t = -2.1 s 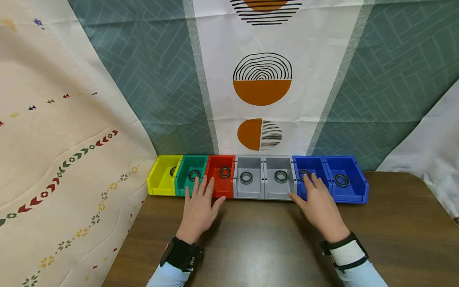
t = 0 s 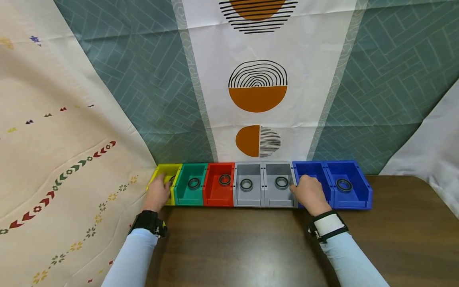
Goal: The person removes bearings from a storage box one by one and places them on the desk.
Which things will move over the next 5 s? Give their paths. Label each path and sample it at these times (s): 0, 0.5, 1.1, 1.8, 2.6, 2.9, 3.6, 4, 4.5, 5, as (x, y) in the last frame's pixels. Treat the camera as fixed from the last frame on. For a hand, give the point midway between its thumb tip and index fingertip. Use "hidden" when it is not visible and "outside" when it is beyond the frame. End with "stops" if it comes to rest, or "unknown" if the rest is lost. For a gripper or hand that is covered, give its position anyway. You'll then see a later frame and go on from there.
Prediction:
black and silver ring bearing: (172, 180) hidden hidden hidden (170, 176) (176, 180) (187, 204) (190, 214) stops
left hand: (165, 178) (169, 183) (172, 183) (172, 184) (169, 176) (178, 179) (192, 202) (193, 213) (193, 217) (193, 218)

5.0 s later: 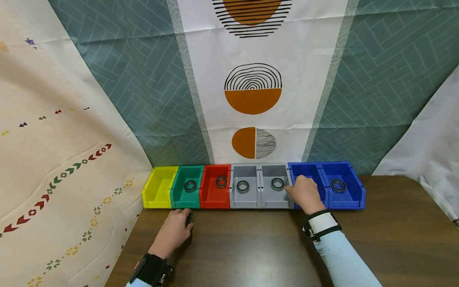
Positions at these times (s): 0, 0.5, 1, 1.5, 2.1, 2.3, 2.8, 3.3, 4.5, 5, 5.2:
left hand: (190, 220) (189, 215) (183, 187) (189, 178) (192, 180) (193, 181) (193, 183) (193, 184) (193, 189) stops

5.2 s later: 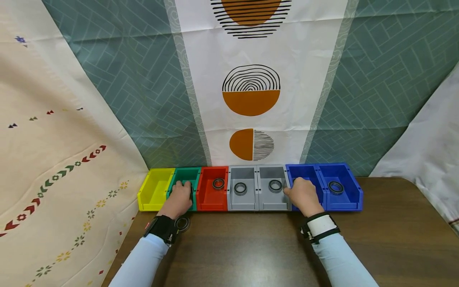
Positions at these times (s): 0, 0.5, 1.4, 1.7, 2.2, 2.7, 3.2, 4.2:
black and silver ring bearing: (189, 187) (185, 184) (188, 190) (187, 194) (190, 206) (200, 214) (202, 220) (202, 221)
left hand: (187, 192) (186, 183) (190, 188) (189, 193) (193, 206) (202, 214) (205, 222) (206, 225)

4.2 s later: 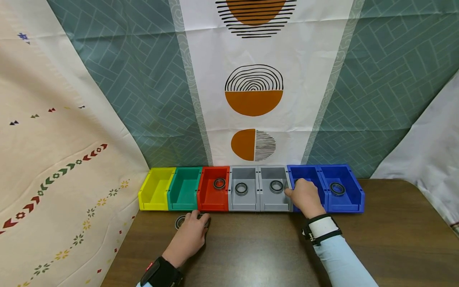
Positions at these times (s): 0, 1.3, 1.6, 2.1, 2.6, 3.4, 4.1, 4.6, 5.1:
left hand: (207, 225) (204, 186) (209, 180) (217, 181) (219, 184) (221, 186) (223, 188) (220, 189) (216, 189)

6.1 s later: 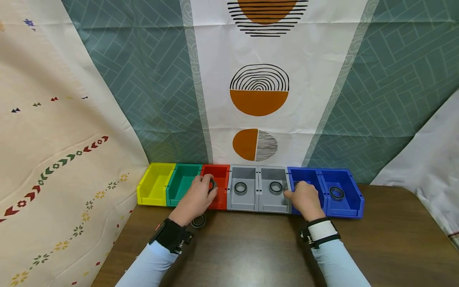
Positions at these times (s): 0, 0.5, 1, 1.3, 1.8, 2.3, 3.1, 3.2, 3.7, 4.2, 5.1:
black and silver ring bearing: (211, 184) (210, 185) (212, 195) (215, 205) (219, 216) (221, 219) (221, 221) (221, 222) (220, 221) hidden hidden
left hand: (212, 185) (212, 184) (215, 198) (218, 207) (222, 218) (222, 223) (222, 225) (222, 225) (222, 222) (231, 199) (250, 186)

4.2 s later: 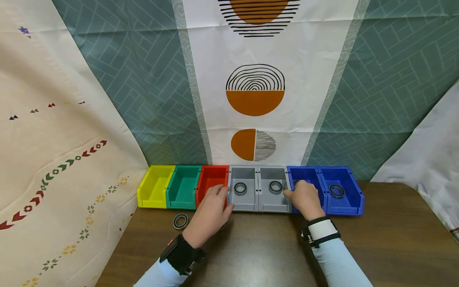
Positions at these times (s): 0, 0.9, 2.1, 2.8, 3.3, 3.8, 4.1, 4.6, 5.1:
black and silver ring bearing: (240, 188) (240, 188) hidden hidden hidden hidden (249, 192) (243, 180) (237, 182)
left hand: (230, 199) (249, 186) (249, 189) (249, 194) (248, 198) (248, 198) (248, 193) (245, 180) (240, 181)

